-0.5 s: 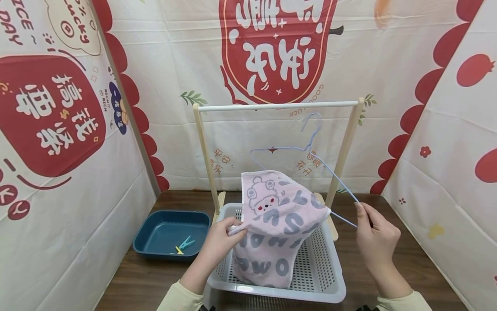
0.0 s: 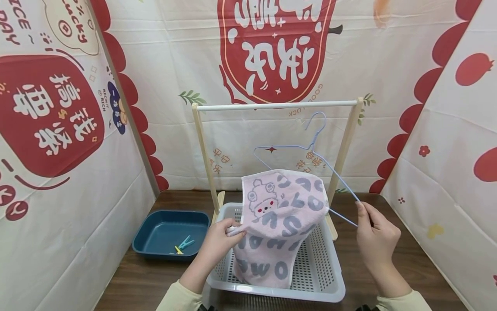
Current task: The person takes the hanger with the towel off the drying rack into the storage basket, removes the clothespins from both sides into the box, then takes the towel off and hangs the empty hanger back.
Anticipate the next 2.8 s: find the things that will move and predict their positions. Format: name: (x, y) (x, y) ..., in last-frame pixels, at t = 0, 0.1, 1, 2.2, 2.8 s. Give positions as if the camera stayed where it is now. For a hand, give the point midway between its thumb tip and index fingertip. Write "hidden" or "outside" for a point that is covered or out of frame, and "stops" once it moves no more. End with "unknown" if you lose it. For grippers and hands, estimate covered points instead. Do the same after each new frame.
pink patterned towel: (277, 225) (277, 224) (272, 254) stops
light blue wire hanger: (310, 168) (311, 168) (315, 156) (299, 148) (301, 154)
left hand: (251, 232) (250, 233) (250, 231) (237, 231) (233, 228)
right hand: (368, 202) (369, 202) (372, 196) (351, 180) (353, 187)

